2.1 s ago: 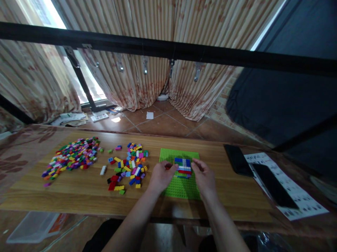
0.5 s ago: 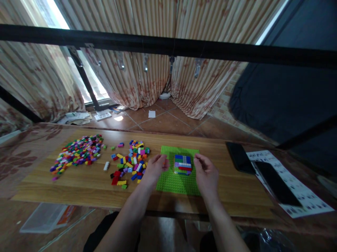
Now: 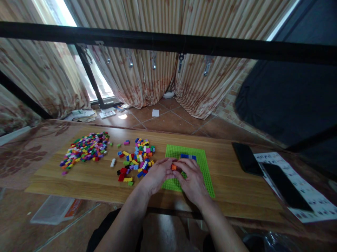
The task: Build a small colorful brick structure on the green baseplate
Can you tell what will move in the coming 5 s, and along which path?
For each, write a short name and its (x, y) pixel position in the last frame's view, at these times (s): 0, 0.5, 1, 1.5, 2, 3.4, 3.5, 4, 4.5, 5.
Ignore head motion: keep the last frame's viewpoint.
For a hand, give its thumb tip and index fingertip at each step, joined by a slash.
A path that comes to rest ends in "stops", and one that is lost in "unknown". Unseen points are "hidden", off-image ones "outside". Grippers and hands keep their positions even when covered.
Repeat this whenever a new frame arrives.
small orange brick: (174, 167) (181, 168) stops
left hand: (174, 160)/(178, 160) (175, 166)/(176, 167) (181, 167)/(183, 169) (180, 165)/(182, 167) (181, 165)/(183, 167) (138, 168)/(144, 163) (140, 168)/(145, 166) (143, 168)/(146, 163) (140, 165)/(144, 164) (128, 161)/(133, 160)
right hand: (174, 171)/(172, 165) (181, 171)/(178, 166) (185, 170)/(182, 163) (186, 169)/(183, 166) (186, 165)/(190, 162) (162, 176)/(157, 174) (158, 180)/(153, 179) (158, 180)/(152, 182) (158, 178)/(153, 180) (155, 172)/(152, 169)

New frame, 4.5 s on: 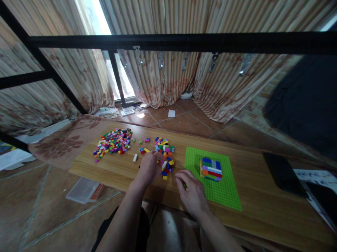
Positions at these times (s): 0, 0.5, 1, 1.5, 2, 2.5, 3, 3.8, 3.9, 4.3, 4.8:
long yellow brick: hidden hidden hidden hidden hidden hidden hidden (213, 178) (215, 178) (226, 178) (214, 173)
left hand: (160, 163)/(164, 162) (150, 157)/(154, 157) (135, 155)/(135, 154) (140, 158)/(144, 156) (152, 161)/(154, 157) (157, 160)/(154, 159) (166, 155)/(163, 155) (210, 178)/(208, 180) (212, 178)/(210, 179) (199, 166)/(197, 165) (204, 168)/(201, 164)
right hand: (179, 178)/(173, 179) (175, 172)/(172, 168) (172, 167)/(171, 168) (175, 167)/(174, 167) (171, 170)/(169, 170) (173, 171)/(169, 170) (180, 172)/(175, 165) (211, 180)/(207, 176) (213, 180)/(209, 180) (227, 179)/(224, 178) (215, 175)/(212, 176)

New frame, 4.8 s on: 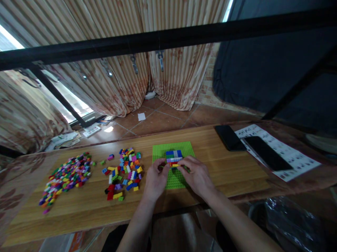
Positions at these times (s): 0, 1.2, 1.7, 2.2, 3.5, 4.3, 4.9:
small yellow brick: hidden hidden hidden hidden hidden (167, 170) (183, 165)
left hand: (169, 164)/(167, 161) (171, 163)/(168, 162) (171, 164)/(169, 163) (133, 159)/(135, 160) (140, 165)/(140, 162) (170, 169)/(170, 168) (167, 162)/(166, 160)
right hand: (179, 167)/(177, 169) (181, 160)/(181, 156) (180, 161)/(184, 155) (150, 186)/(147, 187) (149, 179)/(147, 179) (170, 172)/(165, 171) (186, 165)/(183, 165)

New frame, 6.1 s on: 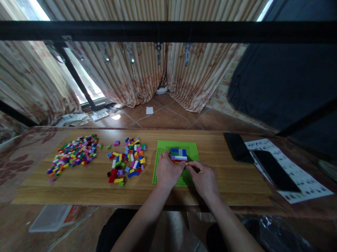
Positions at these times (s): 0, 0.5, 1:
left hand: (182, 162)/(171, 154) (170, 149)/(167, 152) (151, 149)/(170, 144)
right hand: (188, 165)/(186, 167) (207, 154)/(198, 155) (221, 148)/(199, 141)

